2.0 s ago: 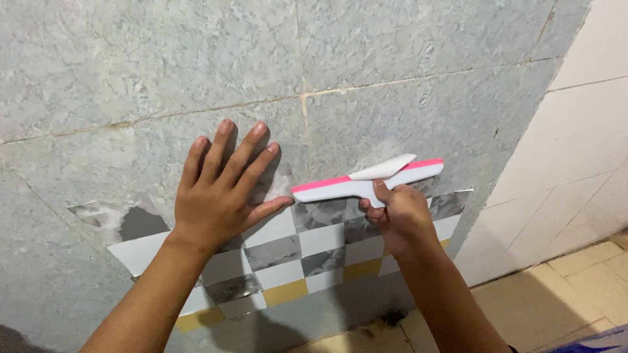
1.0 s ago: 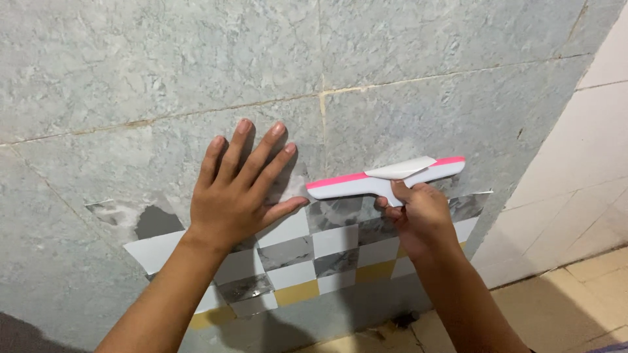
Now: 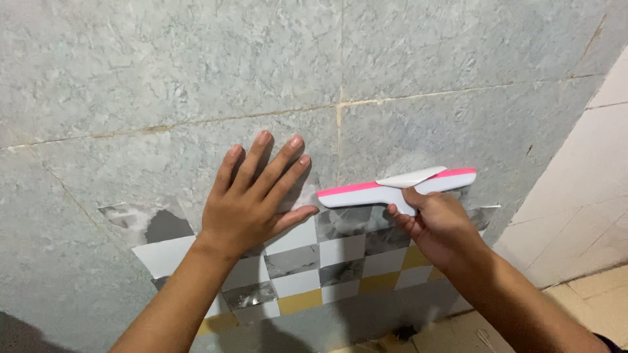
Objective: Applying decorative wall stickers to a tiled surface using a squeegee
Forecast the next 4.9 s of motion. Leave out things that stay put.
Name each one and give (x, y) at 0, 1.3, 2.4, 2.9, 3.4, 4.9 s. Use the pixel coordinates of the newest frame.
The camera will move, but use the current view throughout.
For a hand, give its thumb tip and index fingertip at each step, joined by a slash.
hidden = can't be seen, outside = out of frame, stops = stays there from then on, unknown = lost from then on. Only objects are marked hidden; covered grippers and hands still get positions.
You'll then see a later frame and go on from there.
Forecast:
white squeegee with pink blade: (397, 192) (399, 189) (398, 182) (400, 181) (400, 179) (404, 192)

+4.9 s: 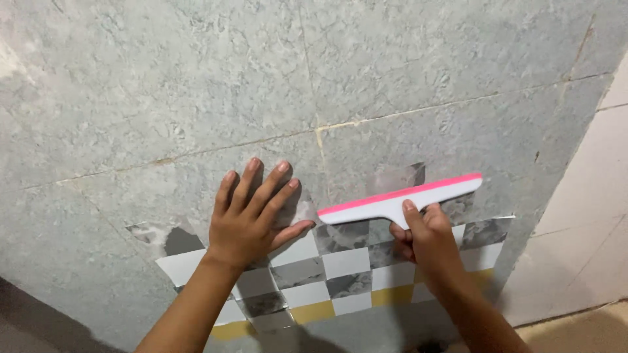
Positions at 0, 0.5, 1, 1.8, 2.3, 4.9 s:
white squeegee with pink blade: (400, 204) (402, 201) (400, 199) (395, 183) (394, 181) outside
left hand: (315, 219)/(296, 176) (313, 220)/(297, 175) (311, 222)/(293, 176) (312, 221)/(294, 177) (312, 219)/(294, 175) outside
right hand: (408, 205)/(406, 215) (406, 201)/(406, 211) (405, 194)/(408, 209) (405, 178)/(393, 191) (408, 175)/(395, 183) outside

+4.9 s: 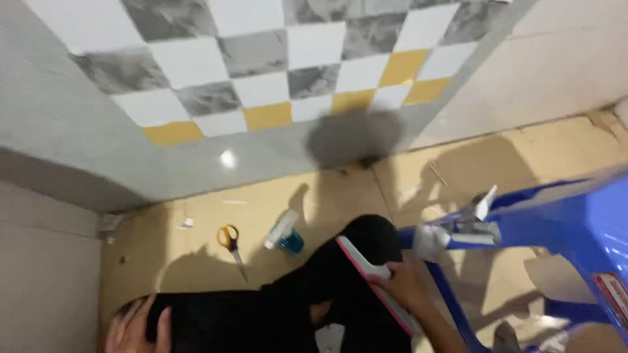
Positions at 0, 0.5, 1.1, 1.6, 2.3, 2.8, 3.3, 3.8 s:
grey marble-pattern square sticker: (475, 232) (475, 232) (475, 232) (476, 236) (478, 237) (480, 237) (471, 239) (461, 235)
blue plastic stool: (559, 240) (559, 240) (559, 240) (559, 240) (559, 240) (559, 240) (547, 240) (540, 235)
left hand: (173, 306)/(165, 292) (164, 328)/(160, 322) stops
right hand: (376, 278)/(395, 281) (419, 276)/(432, 274) (499, 232)/(458, 245) (484, 249)/(468, 258) (478, 257)/(474, 267) (468, 251)/(474, 265) (468, 250)/(464, 261) (458, 246)/(452, 264)

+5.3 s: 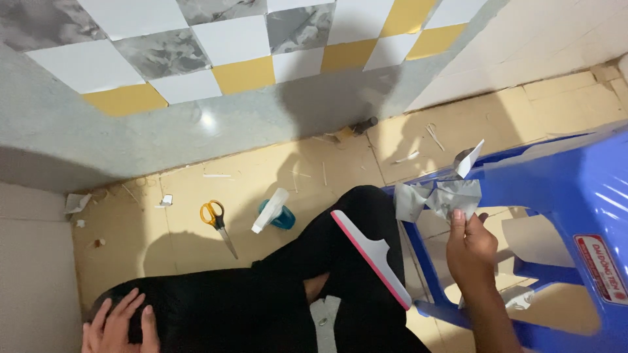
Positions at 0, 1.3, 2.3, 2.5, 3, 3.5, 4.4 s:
grey marble-pattern square sticker: (455, 198) (453, 193) (450, 194) (448, 195) (447, 193) (448, 192) (384, 256)
blue plastic stool: (545, 202) (543, 197) (544, 195) (541, 195) (545, 188) stops
right hand: (457, 214)/(448, 224) (452, 207)/(441, 225) (441, 212)/(437, 232) (439, 211)/(434, 232) (438, 208)/(428, 232) (440, 200)/(430, 222) (388, 251)/(392, 264)

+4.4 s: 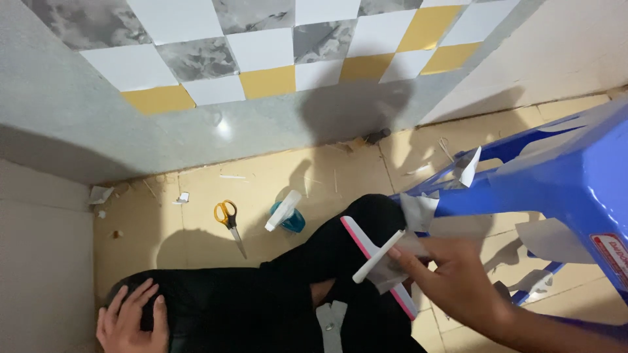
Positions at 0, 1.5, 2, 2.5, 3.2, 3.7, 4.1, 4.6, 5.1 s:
grey marble-pattern square sticker: (392, 262) (427, 254) (424, 252) (426, 256) (437, 267) (442, 273) (442, 277) (445, 282) (444, 282)
left hand: (162, 303)/(158, 295) (419, 273)/(409, 239) (392, 261)/(382, 235) (388, 259)/(383, 237) (438, 309)/(401, 245) (454, 325)/(429, 259) (443, 318)/(420, 254) (441, 314)/(422, 255) (438, 320)/(419, 249)
right hand: (397, 257)/(401, 270) (412, 275)/(449, 264) (421, 270)/(450, 266) (429, 270)/(451, 274) (428, 272)/(446, 271) (422, 279)/(453, 270) (427, 291)/(459, 280) (440, 307)/(468, 297) (445, 312)/(470, 305)

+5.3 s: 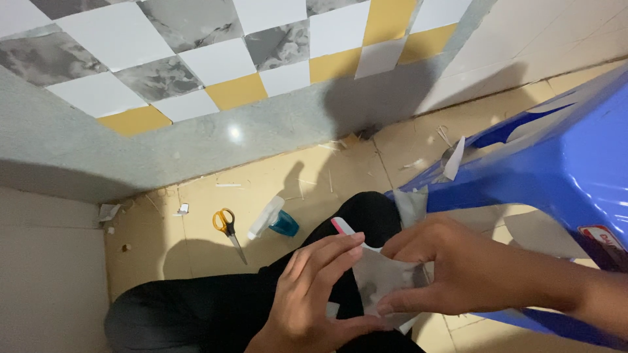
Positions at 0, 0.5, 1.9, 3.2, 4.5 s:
grey marble-pattern square sticker: (389, 282) (388, 285) (388, 291) (388, 297) (367, 287)
left hand: (391, 321)/(358, 250) (387, 316)/(354, 246) (362, 287)/(356, 254) (372, 298)/(373, 265) (339, 276)/(345, 252)
right hand: (384, 312)/(417, 294) (388, 319)/(414, 309) (386, 320)/(423, 309) (388, 321)/(425, 304) (388, 319)/(395, 304)

